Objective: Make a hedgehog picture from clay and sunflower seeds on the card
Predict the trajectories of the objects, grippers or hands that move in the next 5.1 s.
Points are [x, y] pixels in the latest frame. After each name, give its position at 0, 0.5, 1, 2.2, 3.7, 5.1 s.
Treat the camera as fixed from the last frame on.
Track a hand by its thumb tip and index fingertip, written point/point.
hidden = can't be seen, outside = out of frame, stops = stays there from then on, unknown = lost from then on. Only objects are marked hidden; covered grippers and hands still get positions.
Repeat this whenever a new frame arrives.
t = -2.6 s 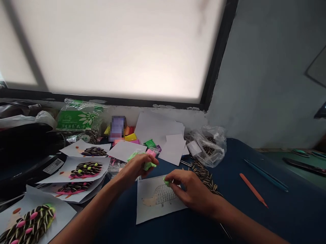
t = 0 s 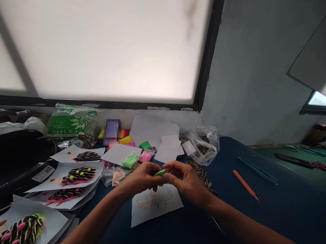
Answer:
light green clay lump: [161, 174] [164, 176] [168, 175] [168, 172] [166, 177] [163, 170]
left hand: [169, 182]/[166, 183] [170, 181]/[166, 184] [172, 181]/[167, 183] [170, 170]/[167, 180] [172, 168]/[169, 180] [171, 177]/[167, 174]
right hand: [164, 172]/[162, 174] [165, 170]/[163, 167] [164, 172]/[163, 176] [170, 163]/[167, 166] [168, 166]/[163, 169] [169, 166]/[166, 170]

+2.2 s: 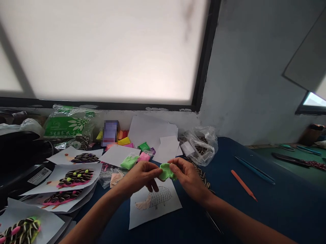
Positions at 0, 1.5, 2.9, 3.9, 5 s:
light green clay lump: [166, 172] [164, 178] [161, 171] [159, 175] [158, 174]
left hand: [169, 170]/[165, 181] [170, 168]/[168, 181] [169, 177]/[165, 174] [169, 170]/[168, 173] [169, 164]/[164, 169]
right hand: [168, 163]/[166, 166] [166, 167]/[161, 170] [167, 166]/[165, 171] [166, 171]/[156, 166] [164, 170]/[160, 169]

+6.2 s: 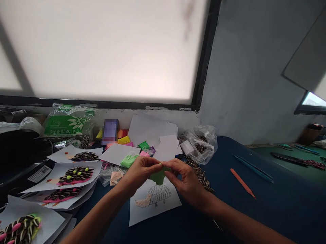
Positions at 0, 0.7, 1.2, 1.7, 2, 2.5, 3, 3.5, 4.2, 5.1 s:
light green clay lump: [158, 176] [160, 175] [164, 181] [165, 182] [163, 175] [164, 174] [164, 175] [166, 175] [160, 172] [164, 172]
left hand: [168, 164]/[165, 170] [169, 164]/[166, 168] [170, 174]/[166, 163] [170, 177]/[168, 162] [172, 173]/[168, 173] [170, 173]/[168, 176] [171, 174]/[167, 177] [171, 176]/[168, 175] [169, 168]/[166, 168] [171, 162]/[166, 169]
right hand: [165, 171]/[157, 165] [166, 168]/[162, 164] [164, 170]/[161, 173] [164, 170]/[162, 173] [166, 166]/[161, 165] [167, 164]/[166, 171] [166, 166]/[165, 173] [167, 164]/[166, 170] [167, 165]/[165, 168] [166, 165]/[165, 168]

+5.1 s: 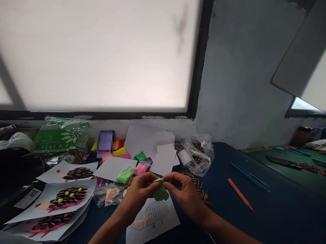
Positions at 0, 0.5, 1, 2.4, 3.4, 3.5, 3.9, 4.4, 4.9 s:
right hand: [162, 182]/[161, 184] [163, 181]/[162, 181] [164, 183]/[163, 184] [164, 181]/[162, 185] [162, 183]/[159, 186] [163, 182]/[159, 186] [162, 183]/[161, 187] [163, 183]/[156, 180] [163, 183]/[160, 185]

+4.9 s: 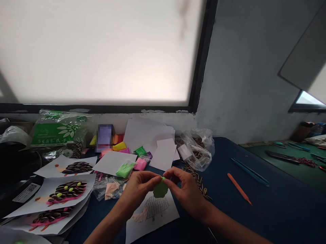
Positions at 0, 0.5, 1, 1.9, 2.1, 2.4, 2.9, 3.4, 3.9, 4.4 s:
light green clay lump: [160, 188] [164, 190] [165, 190] [165, 189] [164, 185] [163, 185] [162, 186] [159, 182] [162, 186] [163, 186]
left hand: [166, 176]/[165, 182] [166, 176]/[166, 182] [167, 179]/[166, 188] [168, 182]/[167, 189] [166, 178]/[165, 183] [165, 177]/[167, 181] [167, 183]/[165, 188] [164, 177]/[164, 180] [165, 177]/[166, 181] [167, 180]/[168, 179]
right hand: [163, 179]/[161, 181] [165, 176]/[159, 176] [163, 178]/[159, 181] [166, 177]/[155, 179] [167, 175]/[157, 174] [165, 178]/[162, 184] [165, 178]/[157, 178] [165, 178]/[159, 173] [164, 177]/[162, 183] [164, 176]/[162, 181]

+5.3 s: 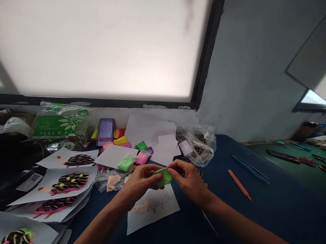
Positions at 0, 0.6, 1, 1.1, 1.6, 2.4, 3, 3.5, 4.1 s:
light green clay lump: [163, 177] [161, 183] [161, 182] [161, 183] [162, 181] [165, 179] [169, 177] stops
left hand: [168, 173]/[168, 172] [168, 174]/[167, 180] [170, 186]/[166, 177] [170, 187]/[166, 177] [164, 185]/[162, 176] [166, 180]/[162, 183] [166, 177]/[168, 178] [166, 178]/[166, 180] [166, 180]/[164, 190]
right hand: [167, 168]/[165, 174] [165, 172]/[161, 176] [162, 176]/[160, 177] [162, 176]/[161, 180] [160, 172]/[159, 176] [160, 174]/[158, 176] [163, 171]/[163, 176] [162, 171]/[164, 174] [163, 171]/[163, 177]

